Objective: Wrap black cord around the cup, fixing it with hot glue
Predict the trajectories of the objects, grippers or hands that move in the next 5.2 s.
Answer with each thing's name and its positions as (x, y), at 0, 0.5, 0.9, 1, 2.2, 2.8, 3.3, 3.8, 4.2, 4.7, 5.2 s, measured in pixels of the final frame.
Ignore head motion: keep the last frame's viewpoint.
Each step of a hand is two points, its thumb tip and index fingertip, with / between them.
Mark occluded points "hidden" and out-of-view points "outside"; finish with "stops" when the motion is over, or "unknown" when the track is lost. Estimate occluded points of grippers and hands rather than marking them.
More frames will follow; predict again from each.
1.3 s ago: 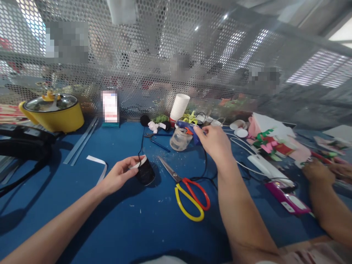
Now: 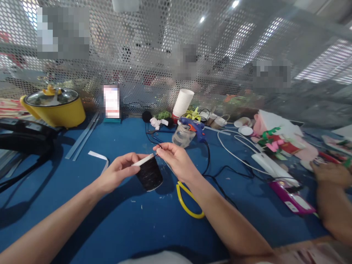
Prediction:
blue hot glue gun: (194, 126) (194, 126) (194, 126) (194, 126) (194, 126) (194, 126) (194, 126) (194, 126) (194, 126) (193, 126) (200, 121)
black cord: (156, 146) (155, 147) (155, 147) (155, 147) (155, 145) (147, 149) (148, 150) (146, 148) stops
left hand: (142, 166)/(139, 168) (142, 166)/(138, 169) (138, 165)/(134, 168) (138, 165)/(134, 168) (138, 159)/(139, 159) (147, 166)/(147, 165) (146, 167)/(144, 169) (146, 165)/(142, 169) (145, 166)/(141, 169) (145, 167)/(140, 169) (142, 165)/(138, 167)
right hand: (156, 149)/(155, 149) (155, 151)/(155, 152) (154, 152)/(153, 154) (154, 152)/(154, 154) (156, 153)/(160, 155) (150, 161)/(154, 164) (151, 162)/(156, 165) (161, 151)/(162, 149) (206, 124)/(210, 130) (194, 132)/(196, 135) (190, 136)/(187, 132)

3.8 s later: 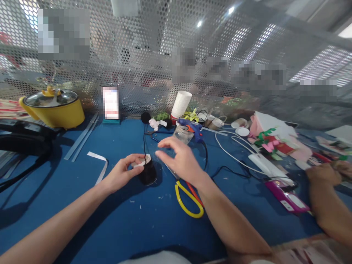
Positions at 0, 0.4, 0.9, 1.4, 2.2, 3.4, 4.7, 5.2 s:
paper cup wrapped in black cord: (146, 171) (147, 169) (147, 170) (146, 169) (141, 160) stops
blue hot glue gun: (191, 127) (191, 127) (191, 127) (197, 122) (157, 151) (157, 153) (156, 154) (160, 151)
black cord: (145, 148) (143, 148) (143, 148) (142, 148) (142, 141) stops
left hand: (145, 166)/(141, 169) (144, 166)/(140, 170) (144, 167)/(139, 169) (141, 166)/(137, 167) (136, 156)/(131, 159) stops
right hand: (160, 152)/(160, 150) (204, 125)/(207, 131) (192, 133)/(194, 136) (188, 136)/(185, 132) (156, 160)/(157, 161) (156, 161)/(155, 159) (157, 161)/(158, 164) (158, 160)/(161, 163)

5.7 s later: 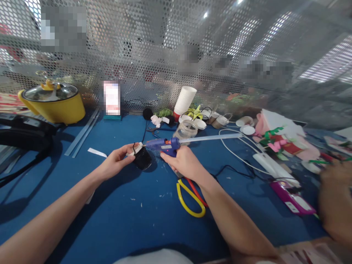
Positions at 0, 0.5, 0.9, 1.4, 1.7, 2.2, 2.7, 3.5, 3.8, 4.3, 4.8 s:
right hand: (162, 154)/(169, 160) (159, 159)/(162, 163) (162, 157)/(167, 162) (163, 153)/(170, 159) (163, 154)/(169, 159) (163, 156)/(168, 161) (160, 159)/(162, 162) (163, 154)/(169, 160) stops

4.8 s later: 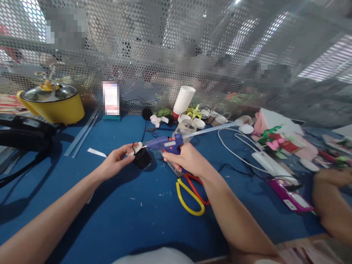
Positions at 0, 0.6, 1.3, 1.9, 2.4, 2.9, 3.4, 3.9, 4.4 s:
paper cup wrapped in black cord: (142, 158) (142, 157) (142, 157) (145, 164) (148, 164) (149, 165) (149, 165) (150, 164) (145, 169)
blue hot glue gun: (169, 143) (194, 122) stops
black cord: (143, 137) (143, 137) (142, 137) (145, 143) (156, 140) (157, 140) (157, 141) (157, 141) (148, 144)
left hand: (136, 155)/(132, 157) (136, 154)/(133, 157) (136, 156)/(133, 158) (143, 168)/(144, 171) (144, 159)/(138, 164) (144, 161)/(137, 163) (141, 160)/(140, 162) (145, 165)/(143, 165) (146, 166)/(146, 166)
right hand: (164, 154)/(169, 159) (189, 125)/(188, 132) (202, 122)/(204, 133) (144, 154)/(146, 161) (154, 146)/(155, 148) (154, 145)/(155, 147) (154, 144)/(156, 149) (155, 145)/(154, 149) (148, 153)/(148, 156)

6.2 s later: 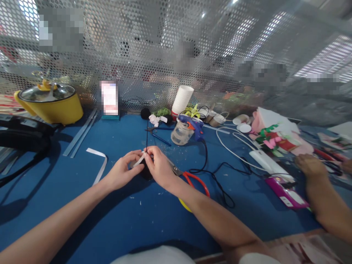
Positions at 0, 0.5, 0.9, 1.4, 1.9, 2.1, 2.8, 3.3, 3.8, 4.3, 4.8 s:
paper cup wrapped in black cord: (145, 169) (149, 169) (162, 197) (154, 166) (149, 167) stops
blue hot glue gun: (192, 123) (192, 123) (192, 123) (192, 123) (191, 124) (192, 123) (178, 141) (169, 159) (169, 161) stops
black cord: (147, 144) (147, 145) (157, 157) (136, 147) stops
left hand: (145, 165)/(143, 167) (145, 166)/(142, 172) (155, 189)/(150, 197) (145, 166)/(141, 172) (143, 166)/(140, 171) (142, 166)/(140, 170) (142, 164)/(138, 169) (142, 163)/(138, 168) stops
right hand: (146, 154)/(147, 157) (148, 149)/(148, 149) (155, 142)/(149, 143) (163, 140)/(159, 139) (196, 125)/(197, 136) (192, 127)/(192, 132) (172, 152)/(170, 154) (164, 166)/(168, 176) (165, 169)/(167, 176) (165, 168)/(168, 174) (165, 169)/(169, 176)

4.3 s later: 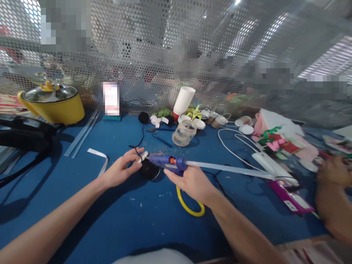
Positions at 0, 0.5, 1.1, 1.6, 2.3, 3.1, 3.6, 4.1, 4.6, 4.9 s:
blue hot glue gun: (171, 163) (169, 163) (174, 159) (173, 160) (174, 159) (175, 155) (175, 155) (175, 158) (172, 161) (173, 162)
right hand: (166, 170)/(169, 175) (166, 171)/(170, 178) (169, 167)/(176, 176) (167, 169)/(173, 175) (169, 168)/(174, 174) (170, 163)/(178, 174) (169, 164)/(178, 175) (169, 167)/(176, 175) (167, 171)/(171, 175) (167, 171)/(171, 174)

